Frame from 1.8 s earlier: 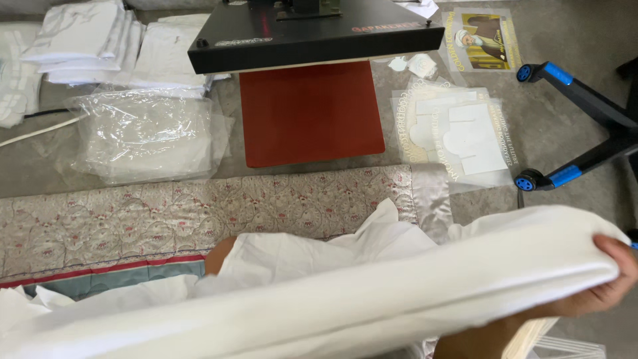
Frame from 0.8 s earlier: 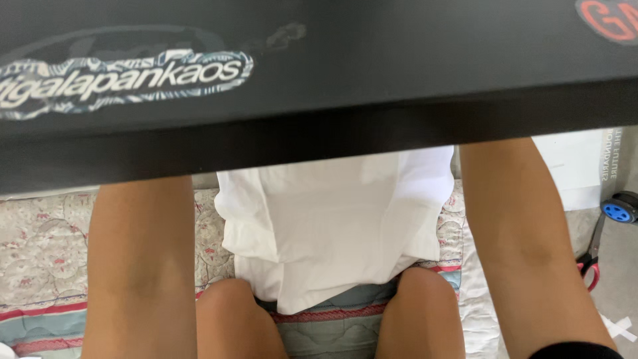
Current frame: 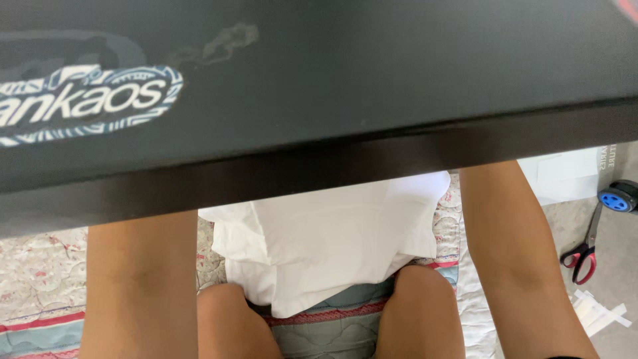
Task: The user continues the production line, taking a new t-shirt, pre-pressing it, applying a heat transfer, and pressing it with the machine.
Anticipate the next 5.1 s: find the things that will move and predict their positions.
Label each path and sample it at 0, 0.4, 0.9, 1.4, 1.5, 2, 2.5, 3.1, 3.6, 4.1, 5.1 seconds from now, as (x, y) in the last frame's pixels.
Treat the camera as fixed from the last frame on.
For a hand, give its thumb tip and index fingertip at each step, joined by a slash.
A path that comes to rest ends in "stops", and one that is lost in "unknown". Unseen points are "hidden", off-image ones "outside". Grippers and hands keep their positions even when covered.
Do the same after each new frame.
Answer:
white t-shirt: (329, 229) (325, 198) (321, 208) (324, 209) (323, 205) (326, 208) (319, 214) (327, 216) (336, 243) outside outside
left hand: (105, 51)/(136, 76) (186, 153)/(212, 160) (190, 185)/(186, 183) (206, 190)/(203, 180) (204, 192)/(199, 183) (204, 170)/(199, 165) (205, 178)/(199, 175) (193, 184)/(187, 175) (298, 136)/(265, 93) (208, 202)/(181, 173) unknown
right hand: (471, 80)/(473, 96) (453, 129)/(434, 139) (457, 155)/(458, 155) (447, 149)/(445, 144) (441, 155)/(440, 151) (432, 149)/(439, 149) (434, 151)/(438, 151) (449, 154)/(445, 153) (354, 109)/(385, 67) (511, 131)/(498, 117) unknown

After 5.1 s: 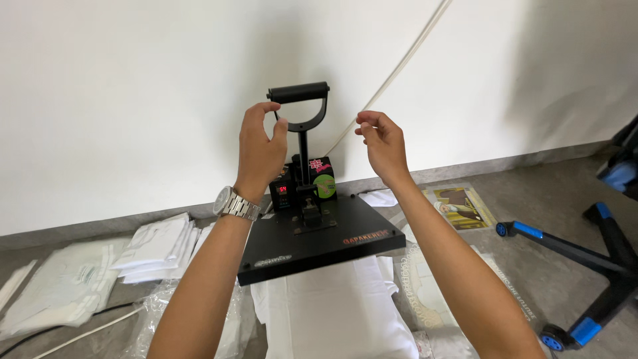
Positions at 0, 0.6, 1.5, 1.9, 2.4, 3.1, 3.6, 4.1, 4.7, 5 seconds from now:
black heat press lid with handle: (317, 231) (305, 189) (326, 269) stops
left hand: (281, 125)/(279, 111) (280, 87)/(291, 80) (327, 320)/(317, 302) (323, 310)/(327, 324) (328, 316)/(325, 324) stops
right hand: (366, 133)/(358, 122) (309, 93)/(298, 88) (356, 307)/(358, 287) (350, 301)/(356, 305) (350, 308)/(356, 308) (349, 313)/(352, 315) stops

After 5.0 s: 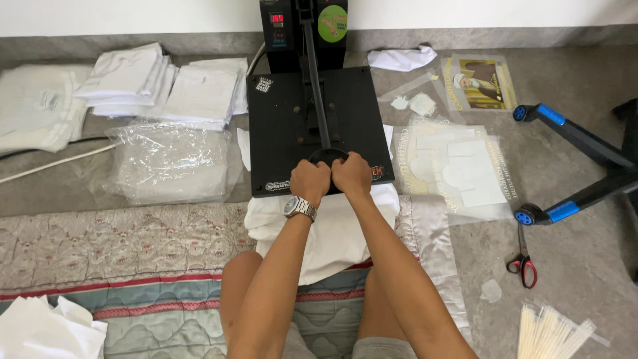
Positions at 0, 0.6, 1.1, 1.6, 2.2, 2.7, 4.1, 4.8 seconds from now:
white t-shirt: (327, 234) (327, 234) (327, 234) (327, 234) (320, 192) (318, 188) (324, 185) (324, 185)
black heat press lid with handle: (319, 128) (318, 120) (320, 84) stops
small colorful logo transfer: hidden hidden hidden hidden hidden hidden (423, 110) (374, 163)
left hand: (319, 170)/(315, 176) (315, 126)/(326, 108) outside outside (266, 217)/(255, 212) (262, 206)/(249, 189) (369, 249)/(366, 240) (372, 240)/(371, 229)
right hand: (341, 168)/(342, 172) (342, 119)/(347, 114) outside outside (388, 200)/(388, 198) (381, 185)/(387, 171) (427, 117)/(426, 120) (380, 162)/(370, 159)

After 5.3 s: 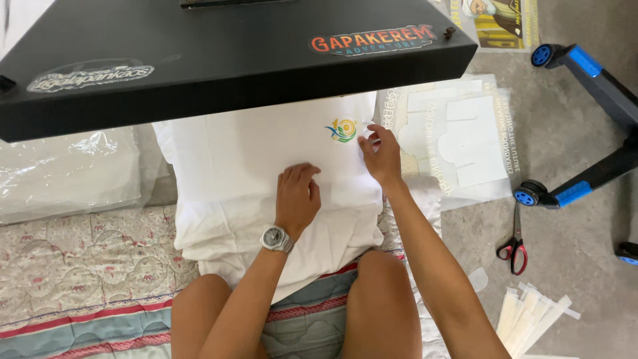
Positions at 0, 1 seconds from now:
small colorful logo transfer: (342, 131) (329, 132)
left hand: (310, 187)/(320, 177) (290, 120)/(294, 137)
right hand: (362, 144)/(371, 134) (340, 148)/(341, 130)

